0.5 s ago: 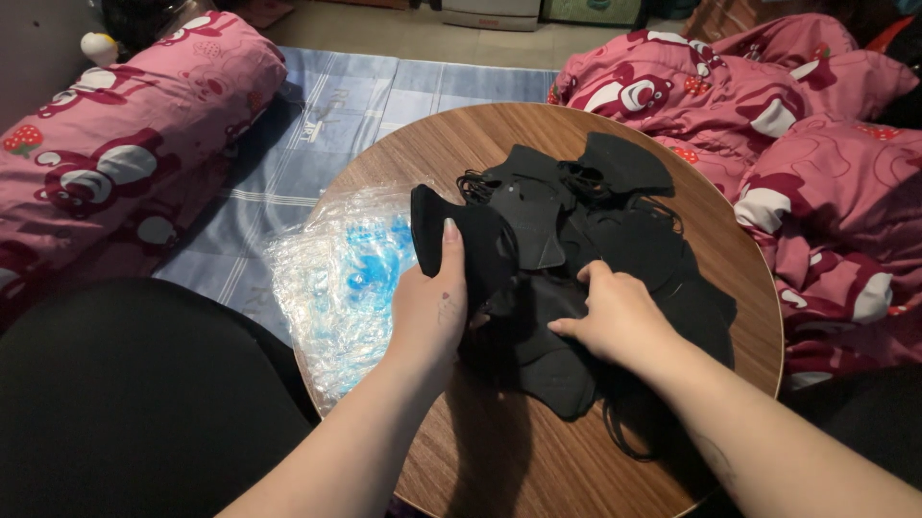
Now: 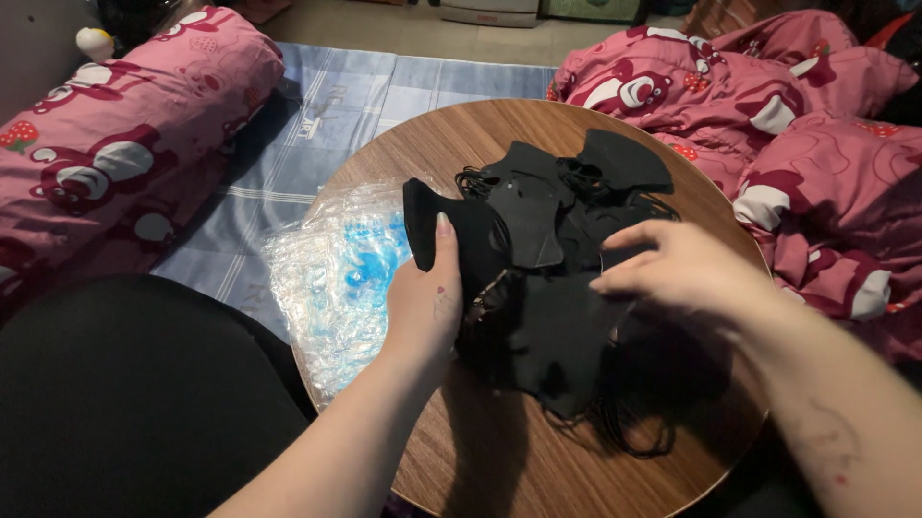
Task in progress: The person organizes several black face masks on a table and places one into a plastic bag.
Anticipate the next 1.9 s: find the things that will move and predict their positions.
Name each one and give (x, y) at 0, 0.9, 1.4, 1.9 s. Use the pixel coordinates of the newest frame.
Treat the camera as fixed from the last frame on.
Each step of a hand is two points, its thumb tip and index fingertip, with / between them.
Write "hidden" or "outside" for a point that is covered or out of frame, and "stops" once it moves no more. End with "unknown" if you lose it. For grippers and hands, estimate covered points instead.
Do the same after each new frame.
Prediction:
stack of black face masks: (464, 248) (499, 247) (488, 244) (505, 260)
black face mask: (562, 338) (577, 284) (567, 259) (568, 289)
left hand: (440, 213)/(456, 267) (527, 246)/(534, 289) (517, 233)/(538, 243) (561, 245)/(556, 284)
right hand: (594, 292)/(608, 252) (598, 223)/(599, 210) (599, 210)/(606, 188) (565, 232)/(557, 206)

